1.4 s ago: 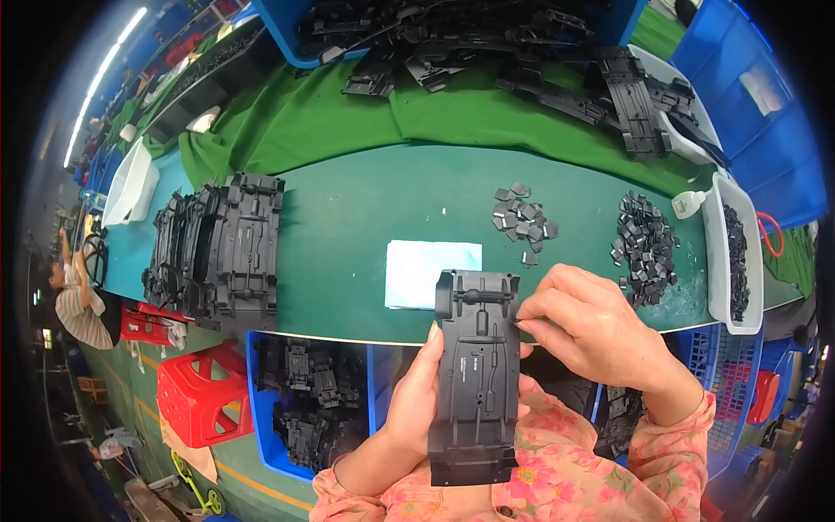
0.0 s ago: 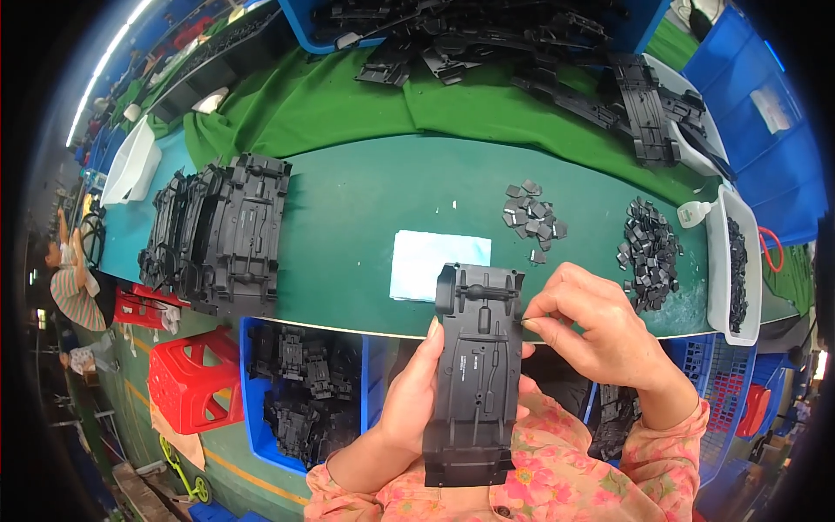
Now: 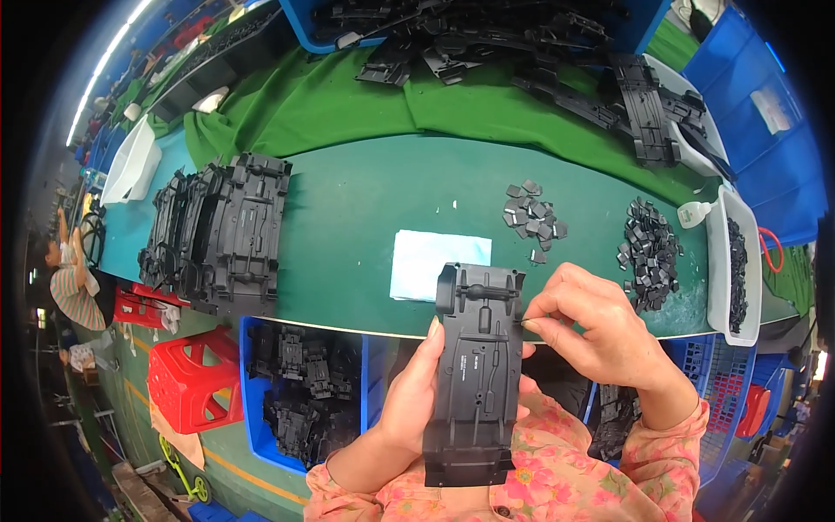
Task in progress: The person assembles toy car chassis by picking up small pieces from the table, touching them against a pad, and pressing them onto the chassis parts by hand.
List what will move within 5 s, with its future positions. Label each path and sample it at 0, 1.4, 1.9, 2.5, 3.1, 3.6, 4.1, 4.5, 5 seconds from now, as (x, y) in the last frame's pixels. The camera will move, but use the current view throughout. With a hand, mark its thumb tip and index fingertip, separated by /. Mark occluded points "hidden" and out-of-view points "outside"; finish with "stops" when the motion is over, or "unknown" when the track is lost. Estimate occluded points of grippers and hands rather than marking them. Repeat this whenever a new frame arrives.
black toy car chassis: (475, 372) (475, 373) (479, 374) (480, 379) (468, 362) (466, 361) (432, 361) (380, 356) (373, 350)
small black plastic piece: (519, 321) (513, 314) (516, 316) (515, 324) (503, 310) (502, 308) (462, 302) (400, 289) (395, 285)
small black plastic piece: hidden hidden hidden hidden (628, 291) (629, 280) (602, 280) (551, 263) (495, 270)
left hand: (429, 321)/(510, 330) (428, 317)/(508, 320) (433, 321)/(510, 326) (421, 322)/(513, 332) (414, 312)/(489, 314) (407, 312)/(490, 316) (366, 316)/(452, 310) (316, 319)/(396, 302) (314, 316)/(388, 297)
right hand: (536, 323)/(539, 318) (549, 313)/(544, 300) (536, 317)/(531, 310) (527, 329)/(525, 323) (635, 304)/(638, 290) (630, 290)/(633, 283) (608, 280)/(604, 275) (559, 262)/(556, 259) (508, 274)/(499, 262)

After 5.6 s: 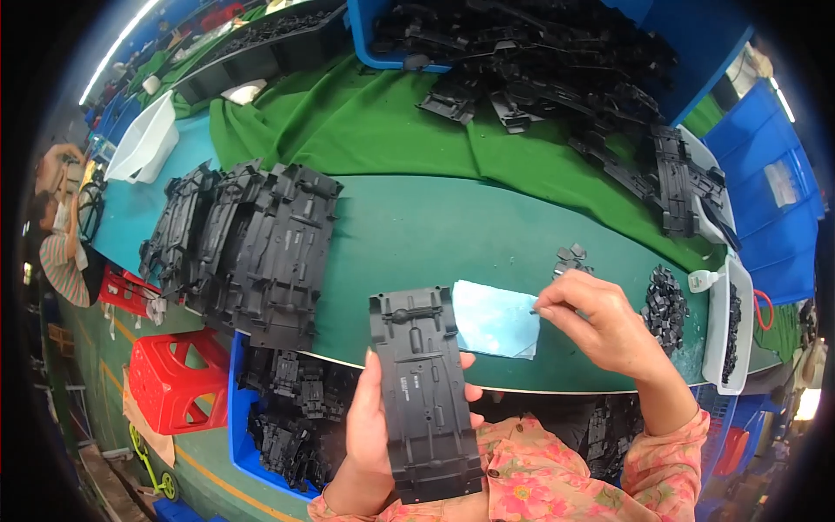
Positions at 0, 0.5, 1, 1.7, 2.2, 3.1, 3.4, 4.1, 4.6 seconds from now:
black toy car chassis: (424, 391) (424, 395) (424, 396) (454, 407) (541, 412) (545, 427) stops
small black plastic piece: (450, 330) (453, 334) (453, 336) (487, 351) hidden hidden hidden hidden hidden
small black plastic piece: (535, 311) (516, 312) (506, 311) (561, 311) (603, 346) hidden hidden (571, 375) (564, 375)
left hand: (361, 353)/(440, 337) (362, 355)/(444, 341) (364, 357)/(445, 344) (403, 368)/(478, 356) (524, 371)/(572, 377) (537, 385)/(577, 393) (536, 384)/(577, 392) (530, 385)/(574, 390) (537, 387)/(577, 393)
right hand: (550, 312)/(543, 307) (530, 311)/(531, 307) (523, 310)/(523, 305) (569, 303)/(568, 307) (613, 338)/(609, 340) (514, 304)/(515, 298) (518, 301)/(518, 295) (584, 380)/(583, 372) (579, 379)/(576, 371)

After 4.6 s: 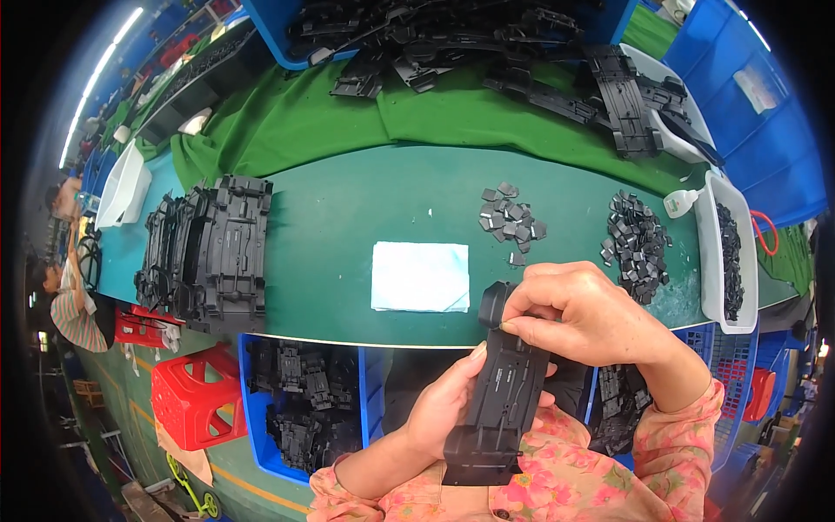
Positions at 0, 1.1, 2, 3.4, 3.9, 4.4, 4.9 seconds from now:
black toy car chassis: (501, 389) (513, 393) (521, 393) (214, 261) (189, 250) (181, 244) (173, 255)
left hand: (482, 344)/(536, 347) (490, 343)/(550, 359) (488, 341)/(552, 348) (191, 268)/(201, 234) (178, 235)/(169, 227) (153, 240)/(146, 221) (240, 232)/(233, 199)
right hand: (519, 330)/(515, 320) (524, 338)/(521, 326) (522, 332)/(518, 317) (550, 269)/(548, 268) (508, 222)/(505, 216) (480, 63)/(483, 56) (507, 39)/(498, 29)

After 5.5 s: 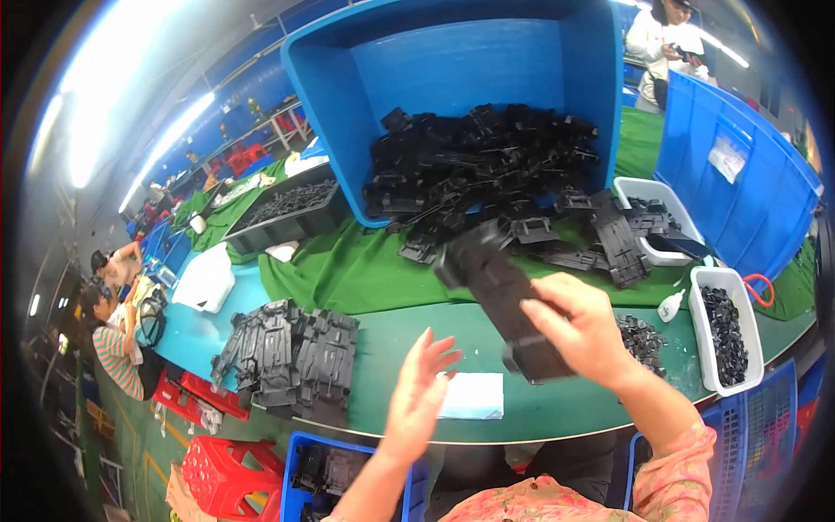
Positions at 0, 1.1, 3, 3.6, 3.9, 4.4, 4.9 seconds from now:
black toy car chassis: (506, 303) (447, 426) (408, 423) (405, 422) (403, 421) (402, 418) (414, 413)
small black plastic piece: hidden hidden (514, 381) (485, 387) (486, 385) (493, 385) (514, 385)
left hand: (443, 378)/(429, 332) (400, 411)/(457, 393) (359, 417)/(428, 396) (359, 417)/(427, 398) (358, 417)/(426, 397) (355, 413)/(420, 391) (365, 407)/(422, 380)
right hand: (527, 309)/(522, 291) (578, 376)/(573, 368) (521, 384)/(517, 377) (497, 386)/(497, 382) (498, 384)/(502, 381) (505, 391)/(504, 385) (518, 387)/(522, 386)

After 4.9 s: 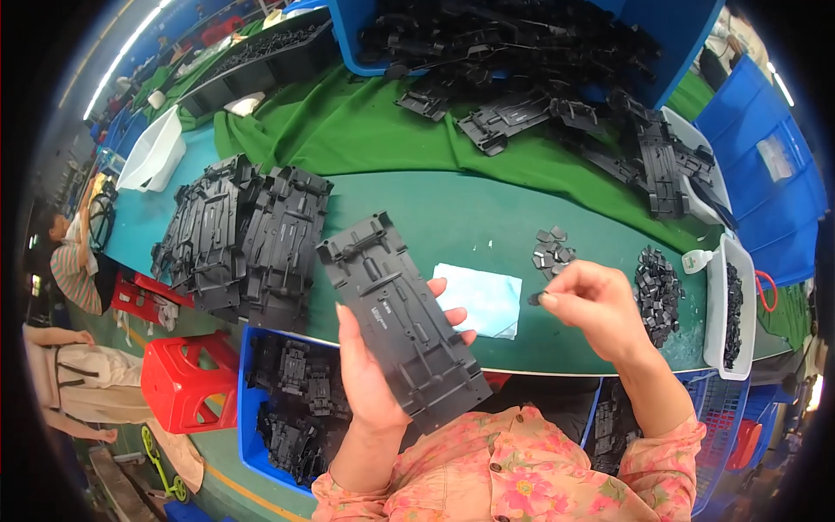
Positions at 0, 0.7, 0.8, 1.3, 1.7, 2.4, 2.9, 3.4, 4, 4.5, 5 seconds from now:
black toy car chassis: (402, 322) (430, 322) (430, 321) (429, 324) (430, 327) (407, 331) (395, 331) (396, 328) (397, 323) (446, 315) (468, 315)
small black plastic piece: (538, 299) (514, 388) (513, 389) (509, 395) (505, 392) hidden hidden hidden hidden hidden hidden
small black plastic piece: hidden (564, 296) (564, 296) (564, 296) (564, 296) (557, 288) (520, 295) (489, 285) (518, 285) (507, 352) (491, 420)
left hand: (333, 311)/(416, 275) (351, 322)/(453, 277) (351, 324)/(455, 279) (362, 335)/(465, 295) (353, 340)/(461, 292) (341, 324)/(427, 297) (321, 328)/(431, 300) unknown
right hand: (544, 304)/(547, 303) (539, 394)/(534, 390) (537, 394)/(535, 390) (531, 403)/(527, 400) (532, 402)/(525, 394) (568, 305)/(558, 293) (534, 299)/(533, 293) (509, 292)/(511, 286) (532, 286)/(533, 285) (530, 404)/(528, 401) (514, 424)/(504, 417)

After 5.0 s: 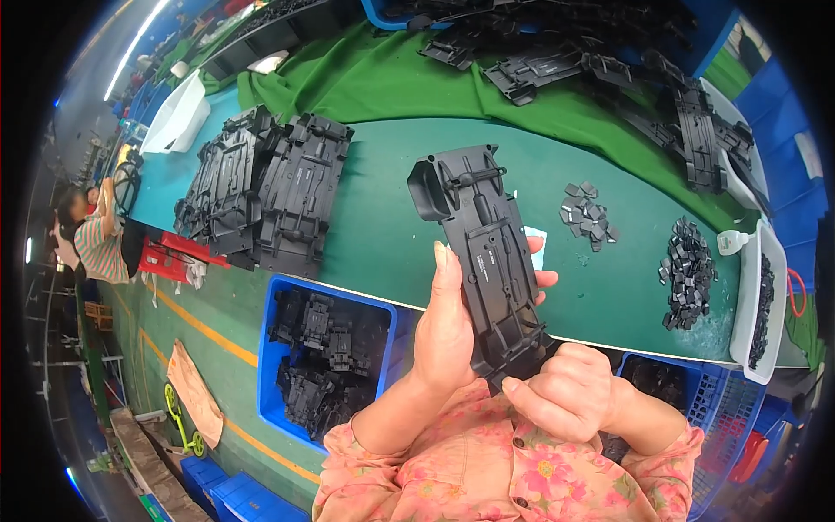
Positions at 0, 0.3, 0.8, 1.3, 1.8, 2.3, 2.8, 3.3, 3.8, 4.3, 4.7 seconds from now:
black toy car chassis: (485, 264) (488, 263) (491, 258) (462, 292) (471, 296) (480, 298) (470, 293) (475, 301) (448, 301) (436, 295) (431, 293)
small black plastic piece: hidden hidden hidden hidden hidden (657, 270) (646, 253) (649, 265) (595, 263) (563, 256) (553, 251)
left hand: (429, 242)/(513, 223) (431, 246)/(518, 228) (425, 253)/(520, 233) (388, 269)/(482, 255) (395, 269)/(492, 265) (417, 268)/(498, 261) (397, 264)/(504, 263) (411, 271)/(505, 265) (383, 279)/(476, 269) (375, 274)/(467, 260) (370, 275)/(461, 262)
right hand: (526, 391)/(516, 382) (523, 389)/(514, 381) (514, 392)/(511, 386) (642, 349)/(648, 337) (663, 327)/(668, 307) (661, 287)/(663, 266) (649, 266)/(652, 252) (655, 264)/(652, 257) (606, 258)/(597, 256) (577, 258)/(569, 253) (565, 254)/(555, 244)

